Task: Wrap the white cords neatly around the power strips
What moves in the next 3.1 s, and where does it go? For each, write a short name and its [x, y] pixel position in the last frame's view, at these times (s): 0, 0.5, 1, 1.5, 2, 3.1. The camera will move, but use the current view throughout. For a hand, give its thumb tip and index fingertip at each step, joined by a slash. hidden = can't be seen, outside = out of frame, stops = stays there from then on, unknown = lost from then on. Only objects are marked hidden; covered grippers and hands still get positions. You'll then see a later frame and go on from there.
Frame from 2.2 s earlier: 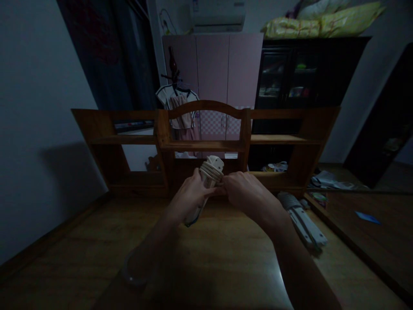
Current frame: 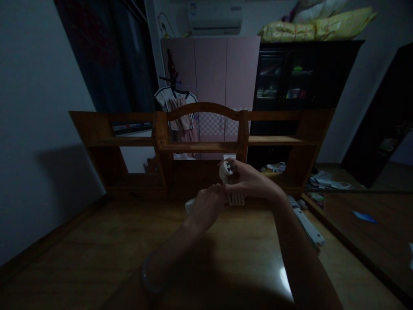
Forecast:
white power strip with wrapped white cord: [219, 201] [228, 198] [229, 192] [219, 180] [212, 183] [209, 183]
left hand: [222, 197]/[224, 193] [226, 193]/[231, 188] [225, 191]/[234, 178] [229, 182]/[217, 166] [212, 168]/[216, 167] [206, 164]/[218, 173]
right hand: [224, 187]/[222, 172] [234, 183]/[231, 181] [232, 170]/[230, 173] [240, 150]/[223, 156] [223, 161]/[215, 157] [221, 161]/[222, 157]

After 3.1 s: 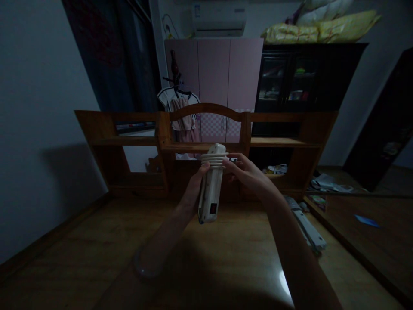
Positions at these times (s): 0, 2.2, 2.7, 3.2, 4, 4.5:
white power strip with wrapped white cord: [212, 183] [267, 222] [271, 224] [274, 217] [274, 222] [269, 221]
left hand: [209, 164]/[220, 174] [270, 211]/[260, 200] [277, 216]/[275, 205] [260, 207]/[270, 199] [252, 213]/[259, 206] [249, 211]/[252, 207]
right hand: [224, 162]/[224, 157] [273, 203]/[261, 203] unknown

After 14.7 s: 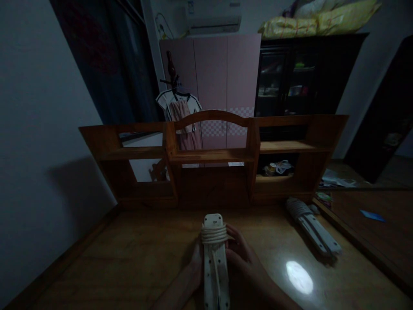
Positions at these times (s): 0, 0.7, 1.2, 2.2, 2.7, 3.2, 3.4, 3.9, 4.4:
right hand: [230, 250]/[226, 227] [228, 252]/[227, 226] [226, 258]/[228, 227] [227, 260]/[228, 227] stops

